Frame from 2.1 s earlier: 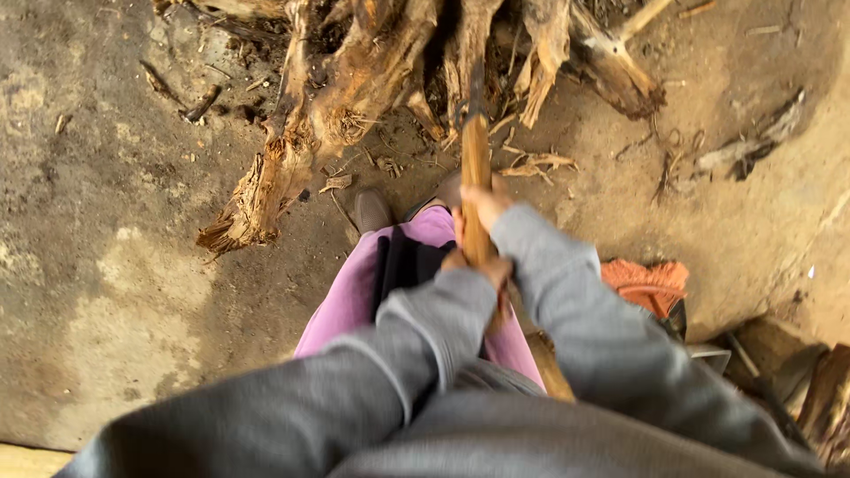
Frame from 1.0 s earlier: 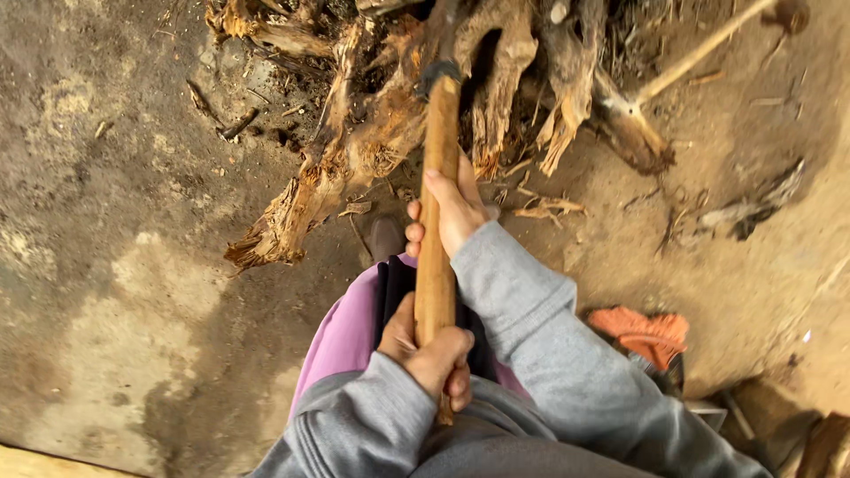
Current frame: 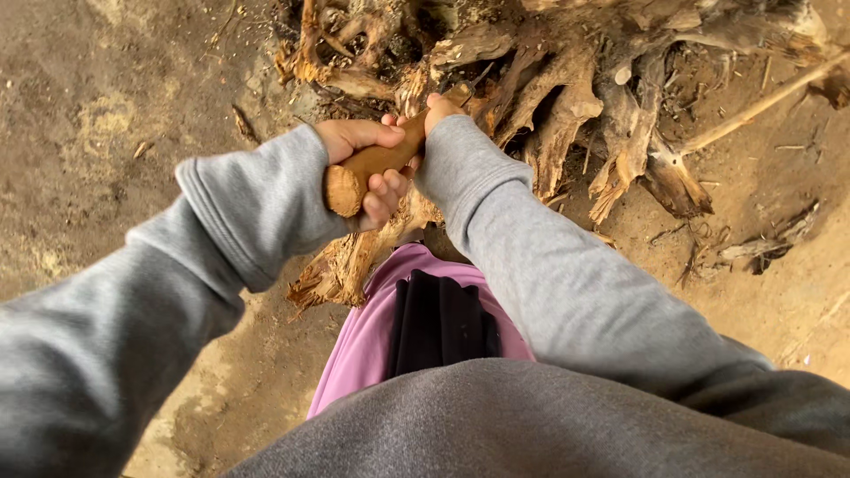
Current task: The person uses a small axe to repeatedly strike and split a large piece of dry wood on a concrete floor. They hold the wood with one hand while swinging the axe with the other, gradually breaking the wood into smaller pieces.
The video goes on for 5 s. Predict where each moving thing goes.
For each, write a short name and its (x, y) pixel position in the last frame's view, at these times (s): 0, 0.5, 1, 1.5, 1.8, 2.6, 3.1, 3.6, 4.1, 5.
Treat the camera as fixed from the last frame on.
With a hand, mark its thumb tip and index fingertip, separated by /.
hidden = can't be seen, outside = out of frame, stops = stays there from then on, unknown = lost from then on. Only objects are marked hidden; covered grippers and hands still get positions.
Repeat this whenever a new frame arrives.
wooden-handled axe-like tool with dark metal blade: (414, 130) (438, 60) (411, 141) (446, 36) (474, 119) (408, 165) (409, 206) (436, 233) (486, 312) (591, 252)
left hand: (394, 136)/(407, 167) (449, 32)/(448, 38) (397, 132)/(416, 138) (464, 4)/(474, 12) (456, 105)/(465, 111) (431, 180)/(431, 184) (484, 242)/(487, 258) (486, 284)/(487, 297) (565, 401)/(546, 394) (601, 362)/(570, 350)
right hand: (434, 97)/(407, 115) (456, 59)/(433, 82) (417, 108)/(395, 128) (442, 61)/(426, 90) (456, 104)/(439, 128) (394, 151)/(387, 171) (415, 187)/(391, 206) (438, 214)/(401, 235) (481, 294)/(462, 309) (566, 256)/(570, 255)

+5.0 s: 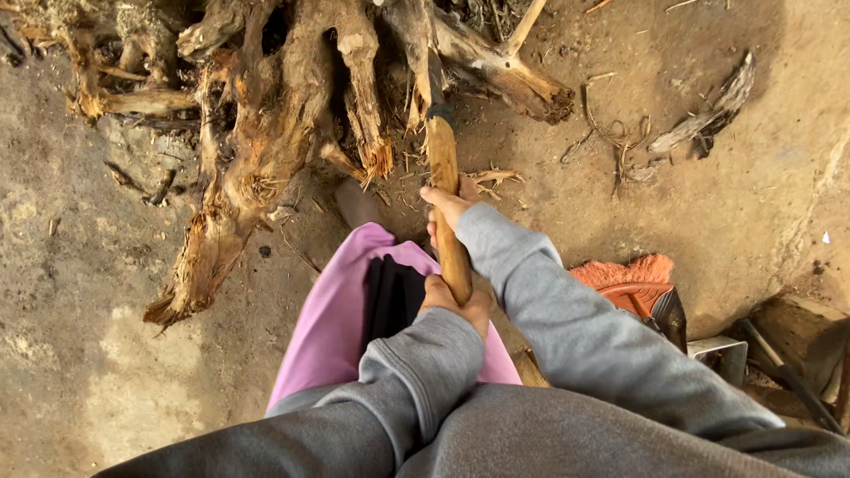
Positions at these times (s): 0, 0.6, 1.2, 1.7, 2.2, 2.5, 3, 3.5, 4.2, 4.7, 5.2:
wooden-handled axe-like tool with dark metal blade: (445, 179) (454, 176) (428, 177) (434, 129) (440, 134) (442, 121) (443, 104) (437, 103) (439, 88) (441, 58) (460, 115)
left hand: (481, 293)/(453, 290) (476, 274)/(463, 272) (440, 256)/(426, 256) (434, 198)/(440, 218) (427, 199)/(449, 230) (426, 202)/(447, 234) (425, 183)/(453, 207) (439, 197)/(444, 213) (438, 183)/(458, 209) (455, 108)/(463, 137) (496, 215)/(489, 203)
right hand: (426, 192)/(442, 191) (458, 177)/(472, 161) (421, 160)/(431, 163) (431, 122)/(440, 114) (437, 126)/(452, 117) (436, 140)/(463, 116) (437, 117)/(464, 93) (432, 119)/(459, 87) (438, 108)/(467, 75) (438, 70)/(460, 45) (445, 114)/(462, 92)

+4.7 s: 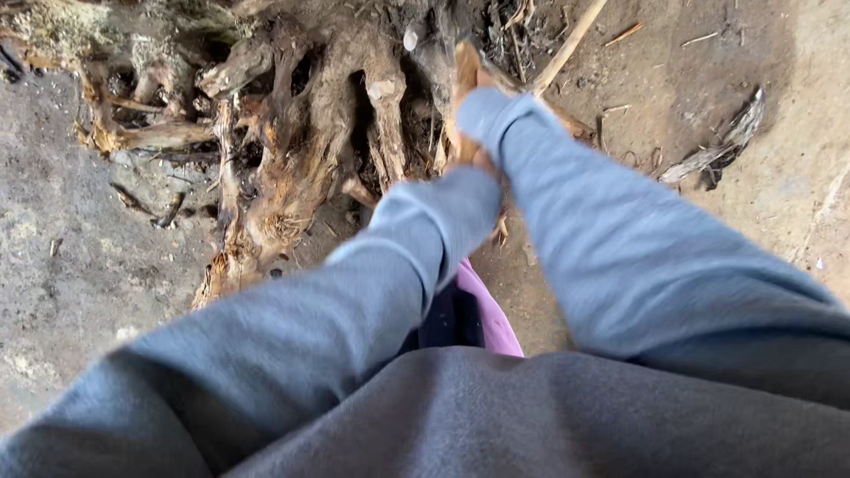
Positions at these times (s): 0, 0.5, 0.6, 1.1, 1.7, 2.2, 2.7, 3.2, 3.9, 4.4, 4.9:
wooden-handled axe-like tool with dark metal blade: (465, 93) (482, 150) (482, 138) (470, 177) (476, 168) (469, 157) (428, 155) (413, 132) (434, 131) (406, 146) (398, 148)
left hand: (480, 147)/(485, 173) (514, 248)/(506, 234) (520, 226)/(510, 215) (483, 268)/(464, 275) (486, 257)/(485, 272) (486, 236)/(478, 248) (443, 207)/(427, 221) (404, 163)/(412, 182) (429, 159)/(434, 179) (401, 161)/(400, 174) (390, 170)/(394, 187)
right hand: (460, 103)/(482, 77) (469, 152)/(485, 127) (479, 131)/(496, 113) (463, 177)/(481, 152) (479, 170)/(486, 156) (470, 150)/(476, 133) (446, 124)/(419, 155) (420, 96)/(421, 99) (438, 93)/(428, 106) (378, 111)/(400, 110) (377, 133)/(404, 138)

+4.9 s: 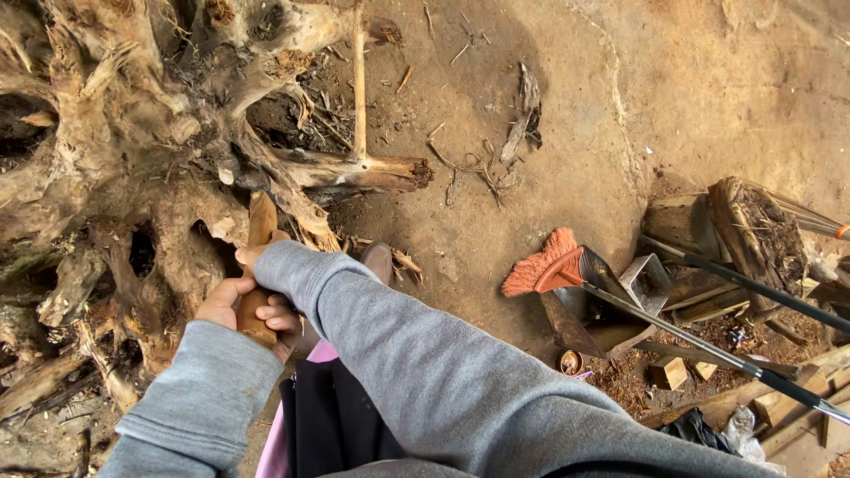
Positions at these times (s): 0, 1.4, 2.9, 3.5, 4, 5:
wooden-handled axe-like tool with dark metal blade: (258, 252) (288, 244) (271, 231) (317, 261) (292, 260) (276, 227)
left hand: (253, 275)/(265, 286) (313, 264)/(314, 279) (317, 249)/(322, 265) (353, 275)/(364, 291) (324, 284)/(319, 296) (300, 241)/(325, 256)
right hand: (235, 251)/(267, 241) (262, 241)/(270, 236) (248, 208)/(257, 206) (303, 239)/(312, 260) (270, 240)/(284, 250) (264, 207)/(273, 226)

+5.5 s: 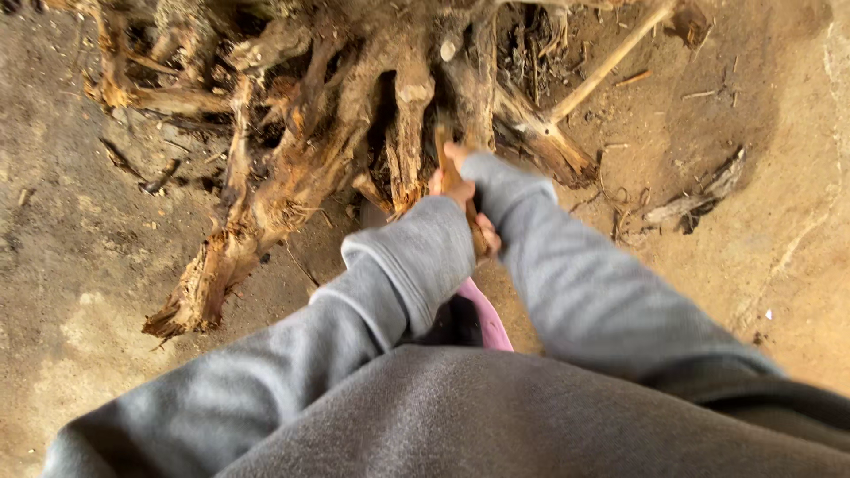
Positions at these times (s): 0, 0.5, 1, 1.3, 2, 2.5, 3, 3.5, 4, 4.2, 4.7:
wooden-handled axe-like tool with dark metal blade: (449, 173) (457, 156) (446, 152) (444, 142) (453, 180) (465, 177) (460, 185) (466, 206) (469, 189) (480, 184) (465, 183)
left hand: (469, 187)/(465, 201) (489, 191)/(471, 214) (474, 189)/(466, 212) (467, 182)/(463, 208) (470, 201)/(466, 221) (484, 198)/(491, 219) (477, 205)/(486, 228) (481, 226)/(492, 250) (487, 207)/(502, 231) (502, 206)/(519, 228) (469, 193)/(499, 210)
right hand: (449, 141)/(438, 159) (462, 124)/(442, 148) (453, 126)/(435, 153) (453, 116)/(431, 142) (454, 148)/(443, 167) (462, 149)/(460, 159) (450, 155)/(454, 161) (457, 178)/(457, 187) (455, 161)/(453, 171) (473, 160)/(471, 156) (435, 153)/(441, 143)

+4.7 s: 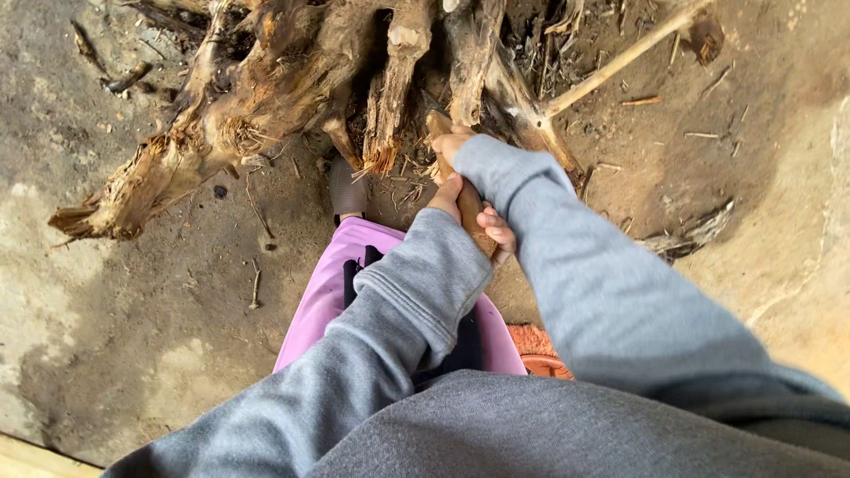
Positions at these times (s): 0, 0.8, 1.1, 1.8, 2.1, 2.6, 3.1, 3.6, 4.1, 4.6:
wooden-handled axe-like tool with dark metal blade: (452, 170) (438, 185) (423, 186) (396, 195) (420, 195) (407, 232) (414, 227) (405, 218) (416, 226) (427, 231)
left hand: (451, 178)/(477, 204) (438, 205)/(460, 233) (427, 205)/(435, 229) (385, 227)/(388, 261) (418, 219)/(427, 252) (399, 269)/(414, 302) (399, 261)/(414, 294) (396, 254)/(412, 288) (411, 255)/(429, 293) (422, 273)/(439, 302)
right hand: (429, 134)/(439, 127) (422, 164)/(436, 149) (415, 156)/(418, 163) (404, 174)/(401, 190) (428, 167)/(418, 175) (409, 201)/(409, 202) (424, 194)/(417, 200) (406, 195)/(409, 202) (418, 198)/(419, 200) (428, 202)/(419, 229)

